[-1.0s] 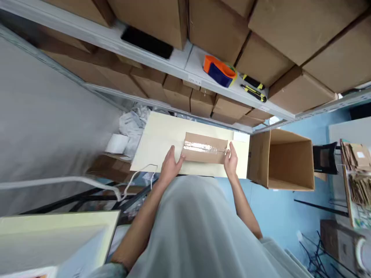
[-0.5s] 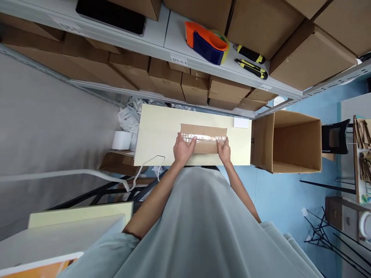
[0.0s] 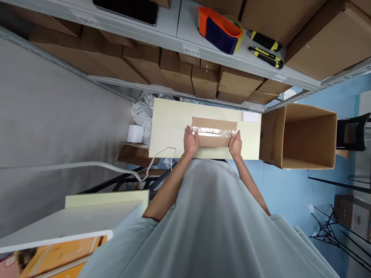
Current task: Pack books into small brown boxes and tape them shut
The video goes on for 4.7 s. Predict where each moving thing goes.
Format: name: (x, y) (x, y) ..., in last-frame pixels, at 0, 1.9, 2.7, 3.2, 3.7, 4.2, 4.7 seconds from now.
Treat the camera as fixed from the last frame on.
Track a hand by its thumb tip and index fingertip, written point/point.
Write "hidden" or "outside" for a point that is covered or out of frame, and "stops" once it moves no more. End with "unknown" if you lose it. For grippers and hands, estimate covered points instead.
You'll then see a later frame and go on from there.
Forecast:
right hand: (234, 134)/(238, 129) (234, 127)/(237, 125) (233, 144)/(234, 147) (232, 146)/(233, 146) (247, 139)/(248, 136) (254, 124)/(252, 117) (255, 122)/(250, 121)

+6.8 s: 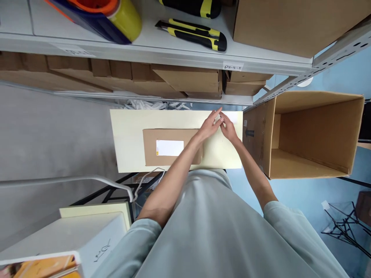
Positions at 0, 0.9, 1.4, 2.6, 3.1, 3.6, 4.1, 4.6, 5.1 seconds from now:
white adhesive label: (220, 117) (212, 118) (201, 125) (82, 191) (5, 226) (20, 243) (65, 215) (89, 224) (88, 219)
left hand: (222, 118)/(221, 109) (210, 121)/(208, 114) (201, 127)/(199, 119) (89, 196)/(113, 183) (35, 235)/(70, 216) (48, 242)/(72, 226) (84, 225)/(97, 218) (109, 212)/(117, 210) (82, 218)/(85, 218)
right hand: (221, 120)/(219, 110) (221, 123)/(218, 111) (219, 122)/(218, 111) (95, 197)/(123, 197) (43, 221)/(86, 214) (53, 225)/(96, 218) (82, 214)/(122, 211) (104, 217)/(115, 210) (129, 201)/(138, 201)

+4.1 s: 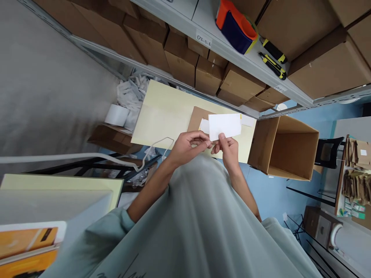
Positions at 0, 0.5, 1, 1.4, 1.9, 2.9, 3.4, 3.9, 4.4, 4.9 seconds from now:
white adhesive label: (225, 126) (214, 142) (212, 140) (213, 134) (206, 133) (197, 132) (187, 128) (190, 127) (203, 125) (222, 132)
white label backing paper: hidden hidden (203, 142) (187, 133) (173, 129) (92, 83) outside outside hidden hidden
left hand: (212, 142)/(209, 144) (214, 143)/(213, 146) (197, 142)/(193, 145) (171, 132)/(167, 135) (158, 125)/(152, 129) (103, 93)/(103, 101) outside/(45, 21) unknown
right hand: (219, 132)/(215, 147) (216, 143)/(214, 144) (223, 141)/(223, 145) (226, 139)/(226, 143) (220, 140)/(220, 144) (201, 134)/(204, 139) (195, 131)/(198, 137) (200, 129)/(201, 134) (206, 145)/(203, 143) (219, 151)/(216, 149)

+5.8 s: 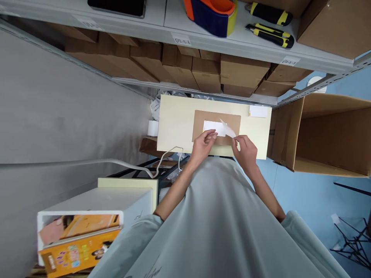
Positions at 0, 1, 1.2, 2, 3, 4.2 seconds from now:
white adhesive label: (227, 129) (205, 128) (206, 127) (208, 127) (208, 130) (187, 123)
left hand: (216, 136)/(216, 133) (213, 133)/(211, 141) (213, 131)/(212, 140) (212, 131)/(211, 134) (206, 129)/(208, 129) (196, 134)/(194, 123)
right hand: (234, 140)/(232, 142) (218, 123)/(218, 125) (218, 121)/(217, 123) (216, 120)/(216, 122) (220, 120)/(220, 115) (232, 134)/(240, 127)

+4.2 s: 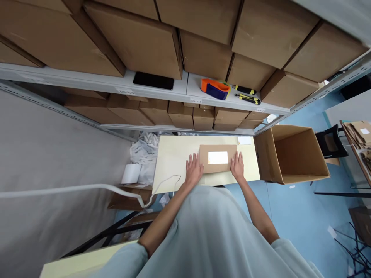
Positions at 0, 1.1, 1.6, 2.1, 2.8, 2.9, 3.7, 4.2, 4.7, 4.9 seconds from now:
small brown cardboard box: (218, 158) (209, 152) stops
orange and blue tape dispenser: (215, 89) (209, 87) (222, 128) (221, 145) (207, 170) (210, 171) (240, 175) (248, 172) (240, 163) (239, 162)
left hand: (202, 164)/(199, 155) (207, 115)/(203, 104) (216, 141)/(218, 134) (208, 161)/(199, 144) (188, 182)/(193, 182) (191, 182)/(196, 183) (227, 184)/(230, 182) (219, 180)/(219, 180) (214, 166)/(215, 167) (214, 165)/(215, 164)
right hand: (232, 159)/(236, 153) (215, 96)/(213, 90) (222, 140)/(217, 133) (219, 156)/(220, 150) (224, 166)/(218, 166) (225, 167)/(220, 167) (242, 180)/(243, 177) (250, 175)/(253, 171) (242, 165)/(242, 159) (241, 165)/(241, 159)

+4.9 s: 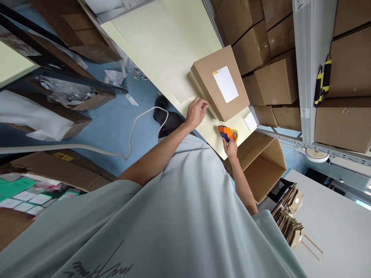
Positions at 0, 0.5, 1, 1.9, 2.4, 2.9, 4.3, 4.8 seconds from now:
small brown cardboard box: (221, 83) (221, 83) (229, 91) (243, 103) (241, 114) (236, 112) (226, 125) (231, 112)
white adhesive label: (225, 84) (225, 84) (232, 92) (244, 104) (240, 113) (234, 107) (224, 124) (229, 111)
orange and blue tape dispenser: (227, 134) (227, 133) (224, 135) (217, 141) (228, 146) (213, 136) (229, 142) (218, 141)
left hand: (207, 106)/(209, 107) (212, 105)/(204, 98) unknown
right hand: (223, 138)/(228, 135) (221, 137)/(226, 135) (218, 139)/(222, 139) (212, 146)/(215, 147) (224, 151)/(227, 150) (212, 141)/(213, 138) (226, 146)/(229, 145) (212, 145)/(215, 143)

